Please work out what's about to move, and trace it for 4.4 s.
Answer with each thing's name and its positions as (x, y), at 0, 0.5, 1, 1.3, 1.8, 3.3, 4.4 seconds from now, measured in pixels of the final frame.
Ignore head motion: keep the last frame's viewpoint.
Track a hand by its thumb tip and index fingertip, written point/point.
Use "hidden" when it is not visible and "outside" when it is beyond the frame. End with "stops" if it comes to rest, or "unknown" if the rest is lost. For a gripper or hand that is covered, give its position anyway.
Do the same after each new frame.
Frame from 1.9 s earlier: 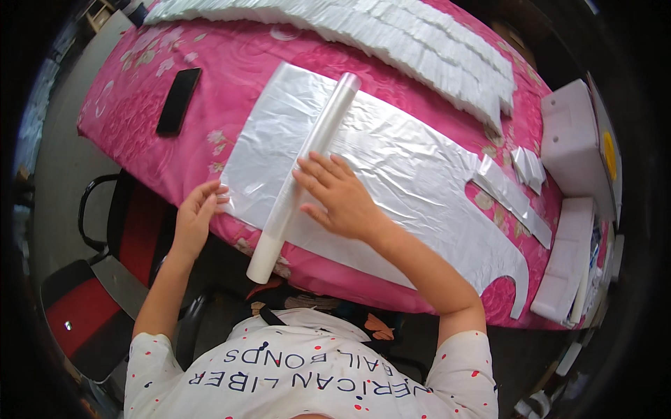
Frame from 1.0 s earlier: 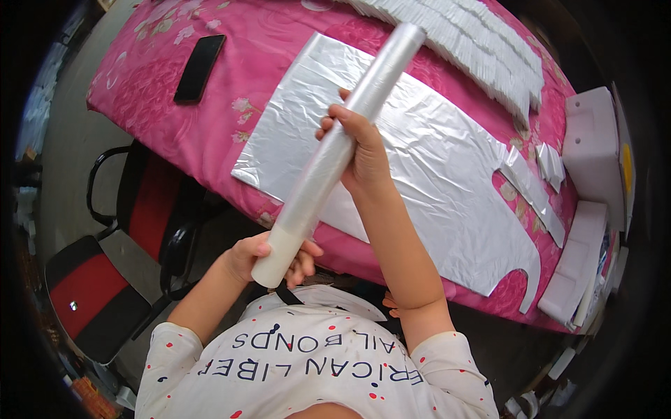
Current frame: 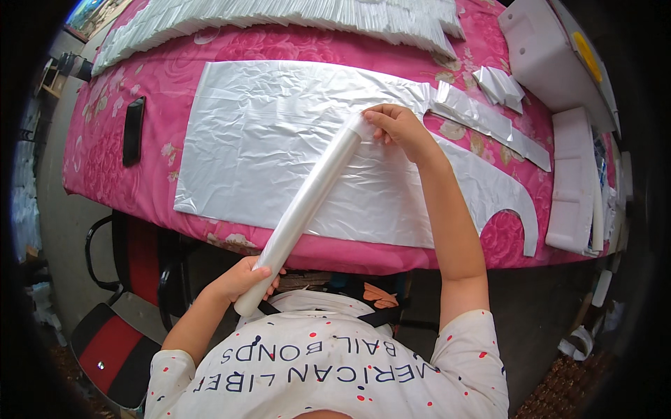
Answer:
white plastic tube: (304, 207) (305, 213) (297, 266) (341, 254) (358, 191) (377, 139) (390, 106)
thin translucent plastic apron: (318, 186) (321, 191) (421, 151) (386, 151) (369, 143) (348, 175) (349, 180)
left hand: (272, 269)/(282, 272) (269, 270)/(280, 269) (250, 311)/(261, 308) (265, 285)/(269, 259) (339, 264)/(353, 216) (331, 260)/(354, 241) (330, 225)/(344, 186)
right hand: (367, 115)/(363, 118) (367, 122)/(366, 127) (476, 99)/(474, 102) (451, 88)/(448, 90) (397, 88)/(399, 90) (374, 148)/(367, 123) (363, 202)/(357, 193)

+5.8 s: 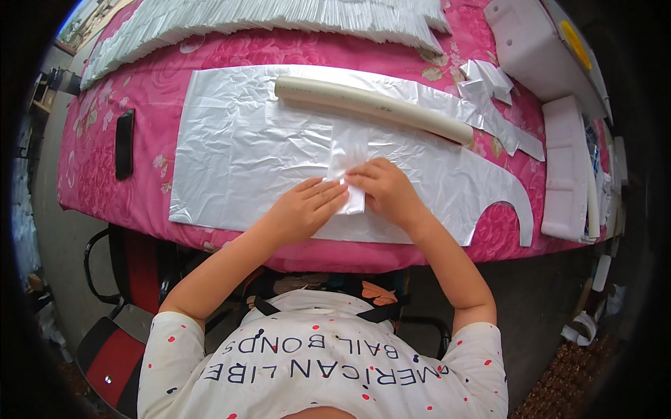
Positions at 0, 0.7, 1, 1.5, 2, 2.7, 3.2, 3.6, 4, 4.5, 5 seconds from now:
white plastic tube: (377, 105) (377, 105) (377, 105) (377, 105) (377, 105) (377, 105) (373, 108) (364, 170) (397, 182) stops
thin translucent plastic apron: (348, 170) (344, 165) (346, 165) (356, 167) (308, 265) (506, 60) (479, 58) stops
thin translucent plastic apron: (312, 152) (312, 152) (312, 152) (312, 152) (312, 152) (312, 152) (312, 152) (312, 152) (312, 152) (374, 166) (374, 166)
left hand: (325, 211)/(346, 192) (333, 174)/(305, 136) (342, 184)/(321, 135) (368, 198)/(350, 139) (296, 272)/(317, 245) (304, 258)/(302, 215) (304, 243)/(307, 206) (369, 216)/(367, 164) (401, 232)/(413, 187) (400, 232)/(412, 189) (413, 220)/(414, 188)
right hand: (368, 188)/(349, 179) (357, 170)/(363, 183) (355, 170)/(364, 184) (359, 173)/(372, 179) (347, 272)/(350, 250) (510, 81)/(514, 71) (415, 119)/(426, 98) (387, 217)/(390, 192) (514, 201)/(520, 193) (519, 213)/(524, 209) (437, 211)/(442, 208)

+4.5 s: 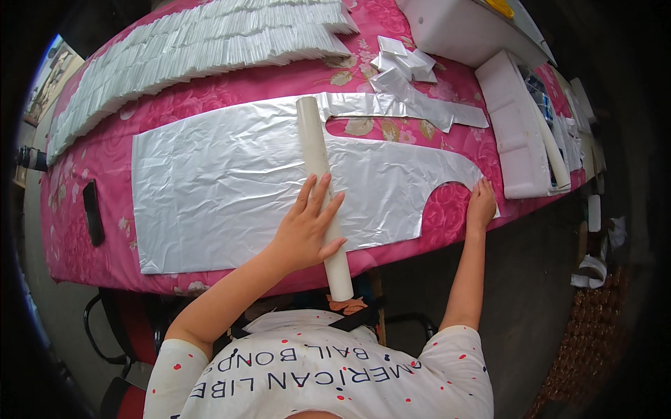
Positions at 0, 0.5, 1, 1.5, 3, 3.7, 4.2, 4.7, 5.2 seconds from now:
thin translucent plastic apron: (296, 185) (301, 185) (273, 192) (264, 195) (256, 205) (263, 185) (263, 185) (267, 179) (259, 177)
left hand: (342, 240)/(341, 196) (345, 226)/(341, 195) (174, 214)/(176, 209) (240, 197)/(231, 166) (190, 212)/(187, 215) (286, 215)/(286, 182) (311, 218)/(305, 183) stops
right hand: (477, 185)/(481, 180) (371, 211)/(376, 206) (337, 267)/(351, 252) (323, 277)/(343, 269) (401, 189)/(401, 190) (353, 267)/(367, 249) (321, 199)/(341, 202) (382, 91)/(372, 84) (512, 71)/(504, 52)

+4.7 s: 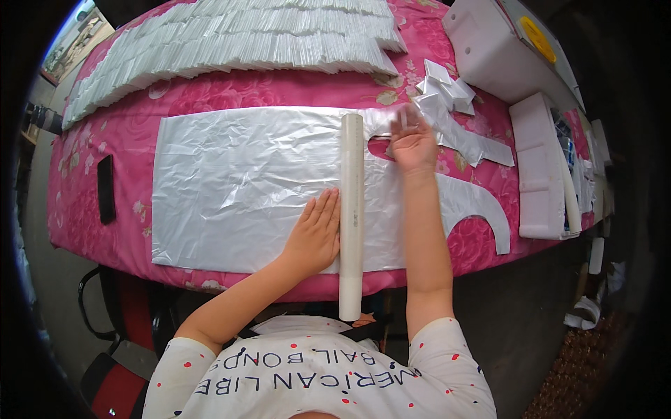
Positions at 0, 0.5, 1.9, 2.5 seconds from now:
white plastic tube: (352, 215) (352, 215) (348, 214) (208, 209)
thin translucent plastic apron: (304, 189) (300, 188) (298, 197) (207, 192)
left hand: (338, 232)/(340, 198) (340, 234)/(340, 200) (320, 118)/(328, 127) (158, 249)/(161, 235)
right hand: (425, 117)/(416, 109) (549, 120)/(545, 100) (357, 251)/(352, 216) (214, 236)/(198, 216)

